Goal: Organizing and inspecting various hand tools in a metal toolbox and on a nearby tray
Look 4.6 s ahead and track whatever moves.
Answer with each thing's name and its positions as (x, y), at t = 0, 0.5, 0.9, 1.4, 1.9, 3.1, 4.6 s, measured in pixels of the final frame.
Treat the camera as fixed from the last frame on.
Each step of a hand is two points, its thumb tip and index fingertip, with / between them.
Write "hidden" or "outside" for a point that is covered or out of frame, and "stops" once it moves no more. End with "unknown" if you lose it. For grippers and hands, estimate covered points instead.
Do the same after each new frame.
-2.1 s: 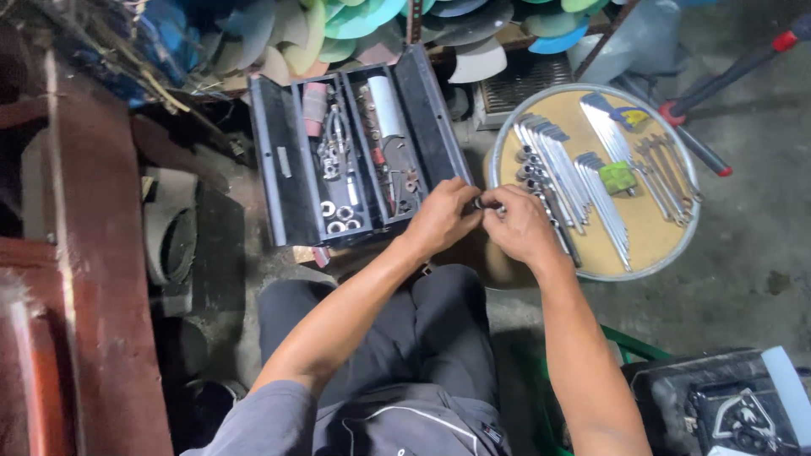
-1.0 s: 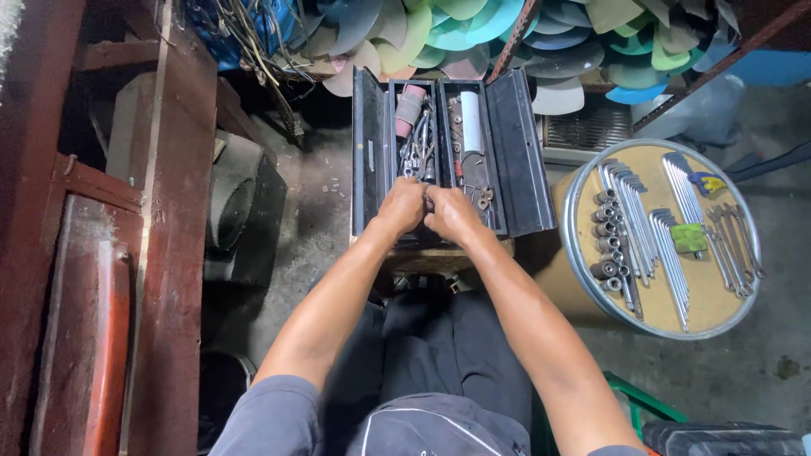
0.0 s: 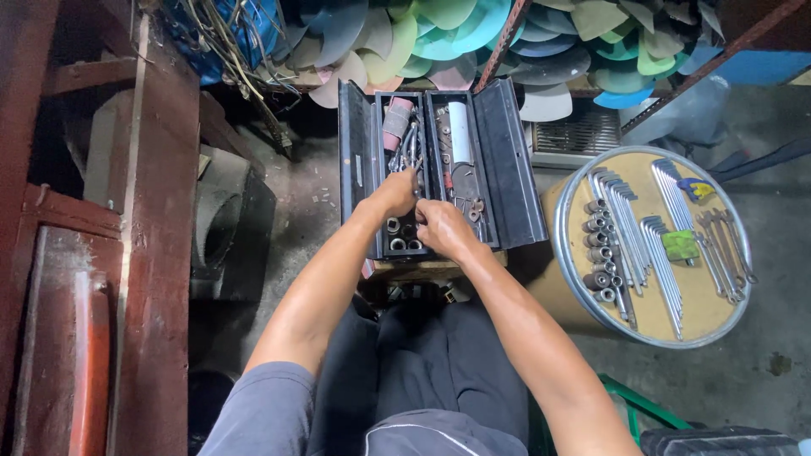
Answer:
large dark socket: (592, 281) (592, 281) (592, 281) (592, 281) (592, 281) (586, 255) hidden
left hand: (415, 198)/(413, 185) (407, 170)/(400, 163) (404, 152)/(400, 149) (405, 179)/(403, 160) (401, 181)/(405, 154) (582, 269)/(581, 245) (400, 216)/(405, 190)
right hand: (425, 228)/(426, 224) (421, 217)/(422, 212) (420, 212)/(421, 208) (423, 220)/(421, 217) (423, 230)/(418, 224) (608, 264)/(605, 253) (423, 210)/(419, 199)

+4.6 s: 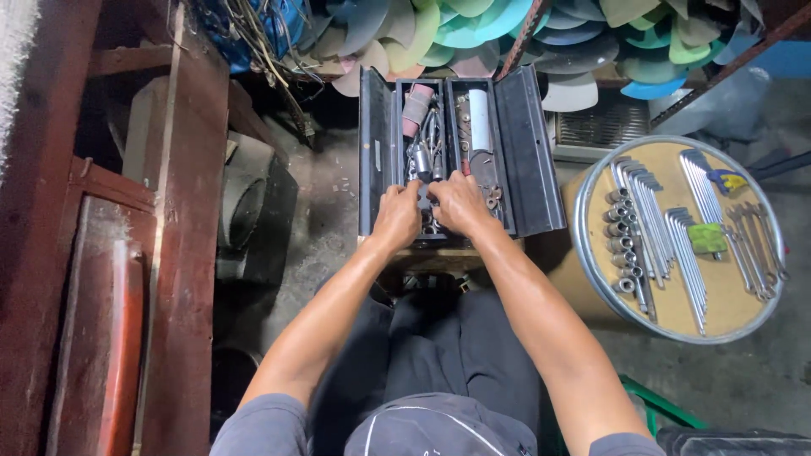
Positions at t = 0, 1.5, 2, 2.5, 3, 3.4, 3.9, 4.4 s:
chrome socket: (625, 285) (627, 281) (624, 284) (587, 254) (453, 198) (428, 193) hidden hidden
short steel socket: hidden (586, 270) (592, 277) (561, 253) (440, 207) (418, 200) hidden hidden
left hand: (415, 214)/(420, 188) (587, 275)/(590, 262) (593, 284)/(599, 276) (556, 257)/(571, 247) (431, 206)/(445, 195) (412, 199)/(425, 192) (411, 201)/(418, 188) (414, 201)/(418, 193)
right hand: (438, 209)/(434, 198) (598, 277)/(613, 267) (593, 284)/(609, 278) (567, 260)/(575, 255) (447, 207)/(454, 202) (426, 201)/(430, 197) (425, 205)/(425, 205) (427, 208)/(425, 210)

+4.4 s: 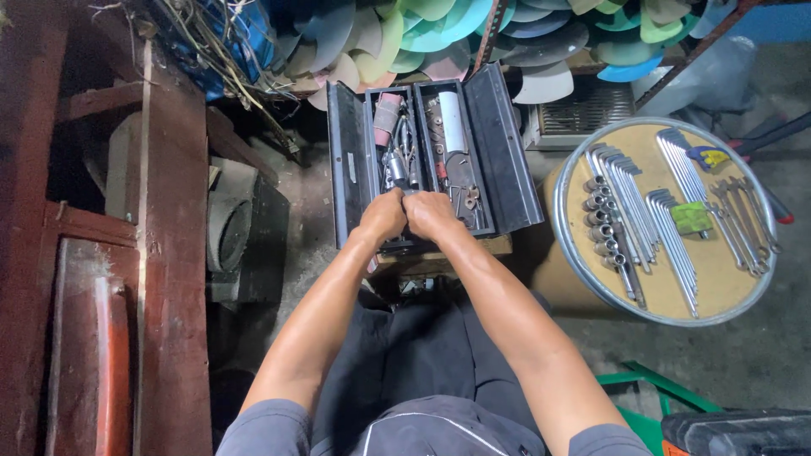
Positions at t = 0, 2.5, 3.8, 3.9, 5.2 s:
chrome socket: (618, 258) (527, 252) hidden hidden hidden
left hand: (399, 208)/(404, 199) (380, 382)/(390, 344) (396, 213)/(394, 198) (396, 213)/(393, 196) (589, 257)/(596, 241)
right hand: (415, 214)/(414, 215) (520, 258)/(521, 241) (407, 206)/(399, 205) (406, 206)/(399, 206) (601, 246)/(613, 238)

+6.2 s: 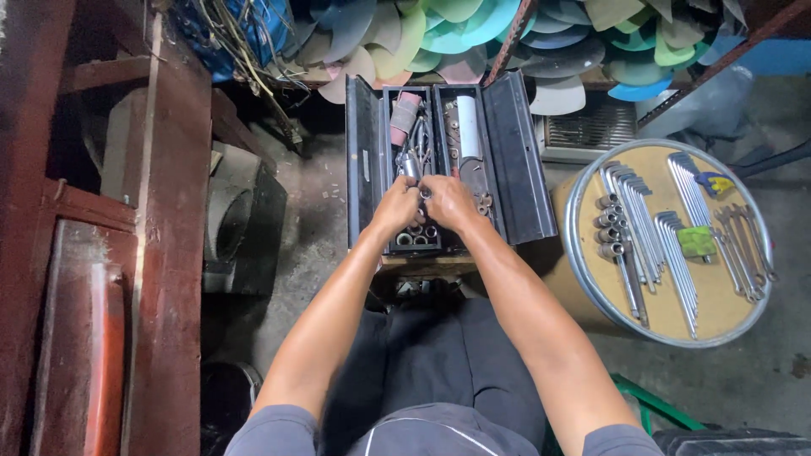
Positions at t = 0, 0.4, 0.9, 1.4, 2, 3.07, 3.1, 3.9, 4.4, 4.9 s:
chrome socket: hidden hidden hidden hidden hidden hidden hidden (608, 234) (492, 193) (419, 191)
left hand: (416, 192)/(416, 185) (416, 190)/(409, 185) (414, 198)/(409, 186) (420, 200)/(410, 183) (420, 200)/(410, 181) (551, 229)/(558, 211) (558, 232)/(566, 216) (591, 246)/(599, 237) (481, 209)/(484, 192) (407, 202)/(415, 193)
right hand: (431, 199)/(424, 191) (430, 200)/(422, 197) (425, 200)/(420, 198) (420, 200)/(421, 198) (422, 200)/(426, 201) (562, 226)/(567, 209) (569, 228)/(576, 213) (602, 242)/(612, 236) (487, 205)/(496, 191) (422, 201)/(420, 189)

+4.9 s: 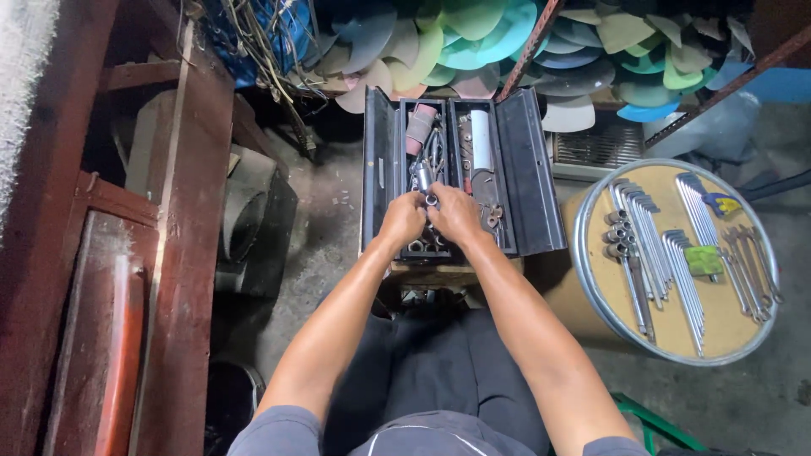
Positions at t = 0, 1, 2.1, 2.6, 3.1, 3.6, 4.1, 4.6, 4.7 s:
chrome socket: hidden hidden (610, 236) (611, 230) (548, 203) (437, 193) (421, 196) hidden hidden
left hand: (418, 210)/(427, 202) (448, 196)/(447, 189) (601, 244)/(600, 240) (591, 244)/(601, 233) (531, 221)/(544, 202) (422, 203)/(431, 192) (413, 205)/(416, 191) (415, 209)/(418, 193) (419, 209)/(419, 197)
right hand: (433, 210)/(432, 198) (455, 204)/(455, 190) (605, 242)/(615, 241) (606, 239)/(615, 237) (543, 212)/(554, 206) (435, 201)/(439, 189) (417, 206)/(423, 198) (425, 208)/(421, 205) (425, 208)/(420, 205)

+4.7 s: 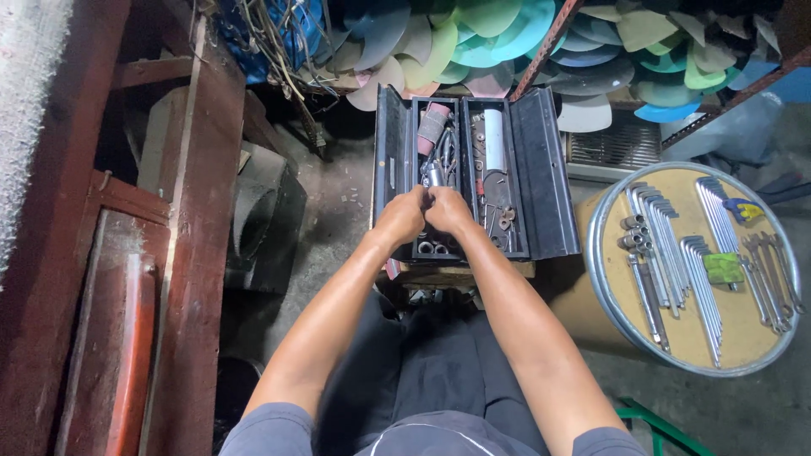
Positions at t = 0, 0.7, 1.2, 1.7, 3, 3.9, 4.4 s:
small steel socket: hidden hidden (638, 242) (643, 246) (432, 196) hidden hidden
left hand: (423, 212)/(423, 200) (517, 210)/(527, 196) (613, 250)/(623, 238) (624, 257)/(643, 238) (419, 210)/(425, 192) (446, 199)/(452, 185) (569, 214)/(579, 202)
right hand: (429, 211)/(424, 208) (538, 213)/(541, 201) (623, 244)/(640, 229) (633, 245)/(639, 236) (435, 208)/(432, 198) (458, 204)/(456, 197) (592, 220)/(599, 213)

